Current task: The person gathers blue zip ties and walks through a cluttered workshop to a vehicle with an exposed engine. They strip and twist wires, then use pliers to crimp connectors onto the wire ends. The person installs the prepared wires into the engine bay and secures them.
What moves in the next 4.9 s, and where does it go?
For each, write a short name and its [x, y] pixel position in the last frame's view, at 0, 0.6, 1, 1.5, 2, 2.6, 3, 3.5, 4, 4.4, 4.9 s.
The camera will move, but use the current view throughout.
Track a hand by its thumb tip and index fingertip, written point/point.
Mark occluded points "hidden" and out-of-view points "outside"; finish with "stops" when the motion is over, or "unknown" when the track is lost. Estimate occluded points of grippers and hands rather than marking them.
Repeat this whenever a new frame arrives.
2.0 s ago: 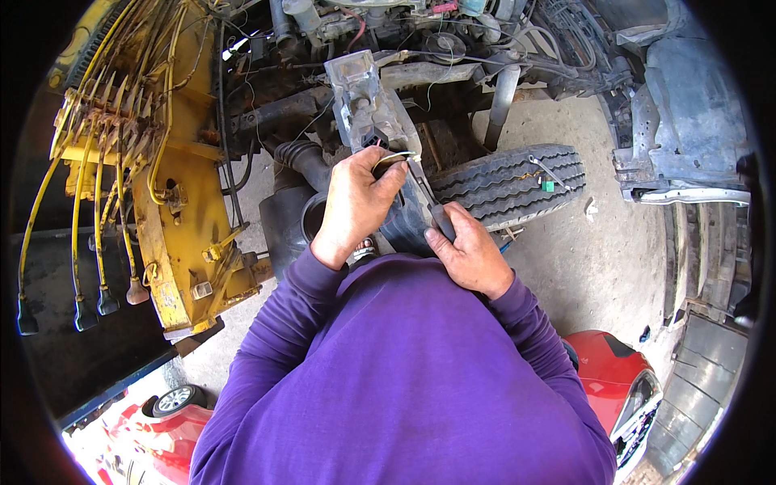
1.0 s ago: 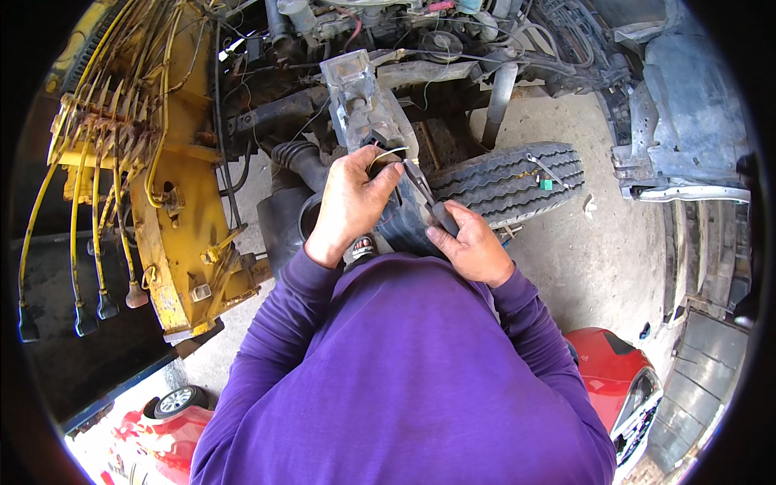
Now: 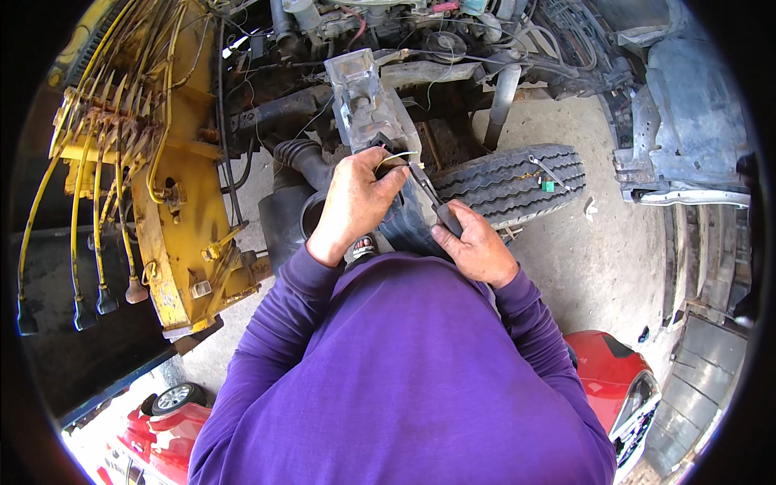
black relay with colored wires: [387, 153] [388, 152] [388, 154] [389, 156] [389, 156] [390, 156] [391, 156] [388, 153] [385, 151] [392, 158] [351, 169]
dark-handled pliers: [436, 202] [433, 205] [432, 204] [432, 205] [432, 206] [431, 207] [435, 207] [431, 205] [430, 201] [437, 204] [427, 220]
left hand: [404, 172]/[396, 170] [405, 167]/[398, 168] [407, 165]/[403, 168] [407, 169]/[404, 174] [406, 170]/[406, 174] [408, 169]/[408, 173] [410, 170]/[408, 173] [407, 166]/[404, 165] [404, 164]/[402, 165] [409, 171]/[406, 171] [365, 178]/[366, 176]
right hand: [434, 231]/[438, 215] [426, 231]/[427, 226] [421, 230]/[425, 228] [423, 232]/[428, 226] [421, 233]/[427, 231] [422, 232]/[427, 231] [425, 230]/[431, 227] [423, 233]/[420, 228] [423, 228]/[430, 226] [432, 232]/[435, 226] [423, 242]/[427, 232]

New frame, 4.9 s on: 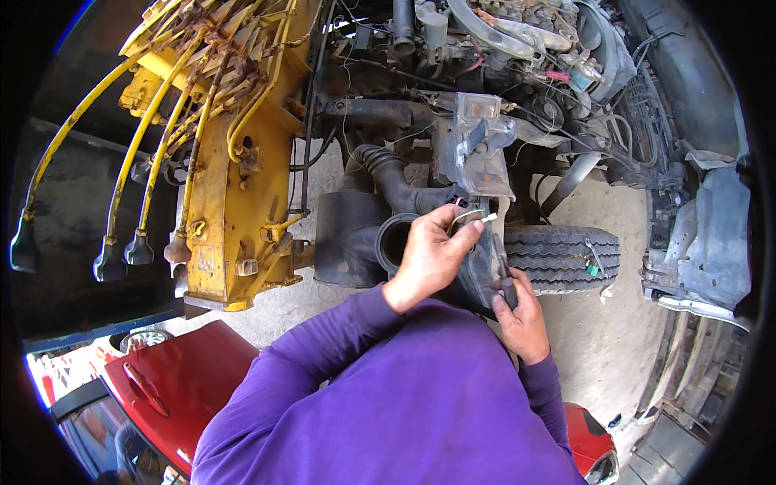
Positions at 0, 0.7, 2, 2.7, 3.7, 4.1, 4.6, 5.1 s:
black relay with colored wires: [466, 211] [304, 158] [329, 152] [362, 92] stops
dark-handled pliers: [504, 275] [568, 290] [572, 273] hidden hidden hidden hidden hidden
left hand: [476, 224]/[476, 222] [316, 187]/[317, 185] [341, 158]/[342, 161] [372, 97]/[365, 100] stops
right hand: [497, 294]/[500, 285] [557, 298]/[567, 300] [580, 260]/[595, 257] [442, 98]/[442, 94] [415, 93]/[411, 89] [422, 93]/[422, 90] [419, 95]/[412, 89] [416, 98]/[404, 94]

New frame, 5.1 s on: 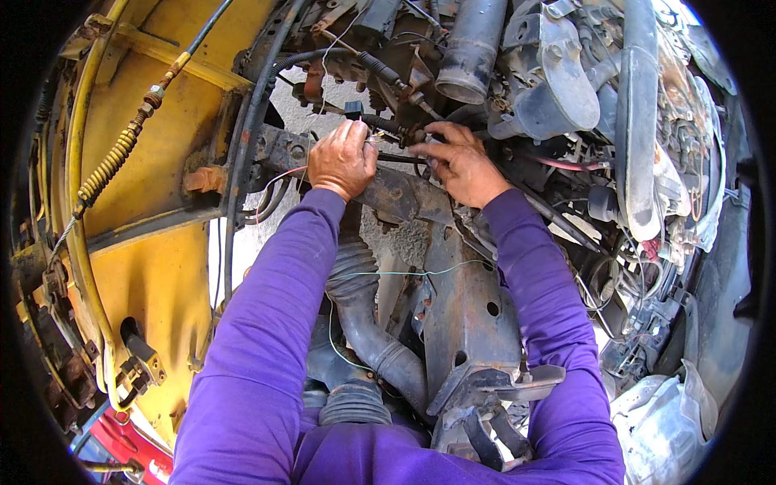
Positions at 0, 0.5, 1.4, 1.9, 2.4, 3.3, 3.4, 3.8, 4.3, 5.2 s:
right hand: [437, 164]/[421, 148] [439, 148]/[441, 140] [441, 152]/[439, 142] [441, 153]/[443, 145] [440, 151]/[442, 140] [457, 145]/[447, 124] [458, 146]/[447, 132] [460, 145]/[453, 137] [462, 143]/[453, 133] [526, 240]/[516, 214]

